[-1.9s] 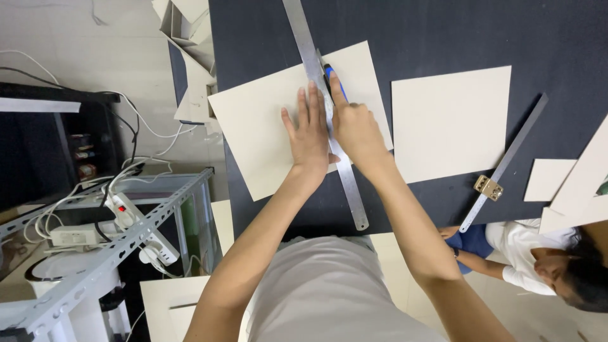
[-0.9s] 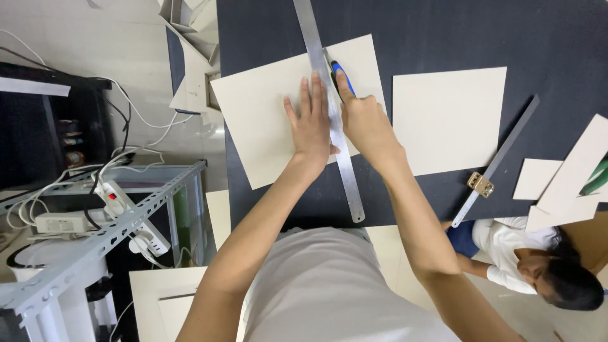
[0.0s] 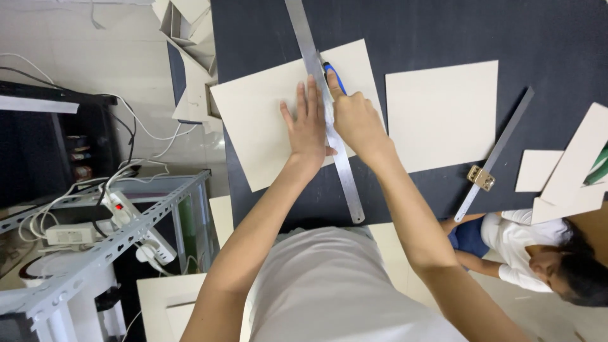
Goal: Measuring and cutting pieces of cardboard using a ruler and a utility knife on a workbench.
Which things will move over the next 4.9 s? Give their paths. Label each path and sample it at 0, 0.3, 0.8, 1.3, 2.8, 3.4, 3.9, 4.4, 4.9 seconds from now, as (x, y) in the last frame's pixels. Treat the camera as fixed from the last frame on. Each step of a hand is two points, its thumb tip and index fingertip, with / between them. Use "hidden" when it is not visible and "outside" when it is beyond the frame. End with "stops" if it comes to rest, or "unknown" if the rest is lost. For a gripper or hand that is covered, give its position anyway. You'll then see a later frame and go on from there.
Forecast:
long steel ruler: (327, 106) (329, 116) (322, 112) (315, 125) (315, 125) (202, 179) (355, 121) (355, 115) (372, 116)
blue utility knife: (333, 80) (353, 149) (399, 99) (364, 118) (497, 102) (414, 90) (432, 130) (399, 165) (399, 163)
large cream cardboard sheet: (275, 122) (276, 126) (278, 127) (279, 127) (425, 6) stops
wide rectangular cardboard offcut: hidden hidden (353, 102) (337, 121) (558, 167) stops
squarish cream cardboard sheet: (442, 116) (442, 116) (442, 116) (442, 116) (429, 115) (348, 113) (337, 111) stops
left hand: (332, 156)/(318, 90) (332, 161)/(320, 94) (328, 166)/(316, 102) (283, 164)/(243, 141) (364, 7)/outside (164, 165)/(162, 165) (349, 93)/(337, 92) (369, 145)/(351, 87) (376, 148)/(371, 84)
right hand: (337, 105)/(331, 75) (361, 176)/(349, 146) (377, 126)/(396, 121) (341, 160)/(366, 142) (457, 124)/(475, 123) (383, 120)/(405, 116) (413, 149)/(419, 151) (402, 189)/(402, 166) (403, 191)/(403, 162)

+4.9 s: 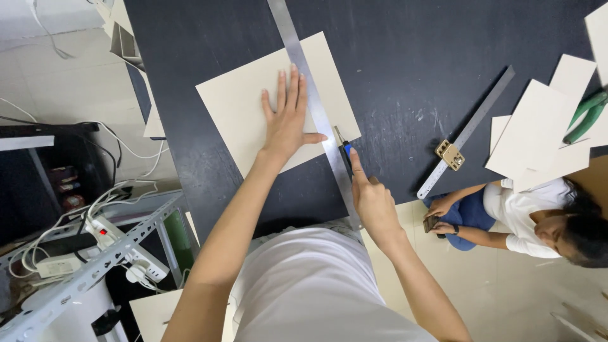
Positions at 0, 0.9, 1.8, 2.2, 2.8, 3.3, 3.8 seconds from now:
blue utility knife: (347, 155) (349, 154) (348, 152) (317, 62) (354, 172) (313, 65) (365, 166)
right hand: (356, 182)/(351, 153) (360, 186)/(350, 154) (359, 185)/(350, 151) (324, 91)/(319, 60) (367, 201)/(356, 172) (318, 88)/(310, 55) (375, 188)/(357, 161)

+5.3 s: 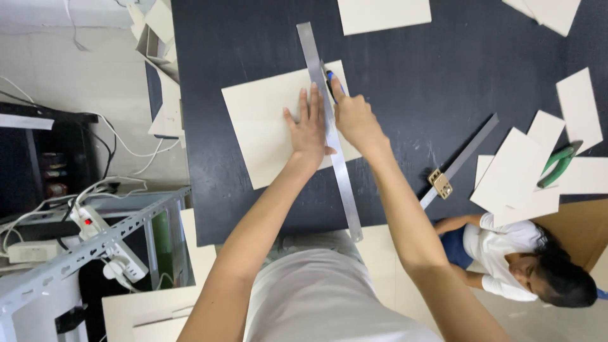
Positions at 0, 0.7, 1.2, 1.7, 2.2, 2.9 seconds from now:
blue utility knife: (332, 84) (383, 139) (473, 171) (431, 155) (435, 129) (433, 124)
squarish cream cardboard sheet: (283, 123) (278, 128) (293, 123) (242, 102) outside outside
narrow cardboard strip: hidden (349, 114) (433, 159) (442, 187) stops
left hand: (330, 154)/(320, 97) (332, 156)/(321, 98) (289, 167)/(254, 143) (210, 118)/(201, 109) outside outside
right hand: (337, 106)/(332, 80) (377, 165)/(385, 158) (434, 188)/(454, 191) (417, 166)/(423, 172) (426, 143)/(439, 133) outside/(588, 23)

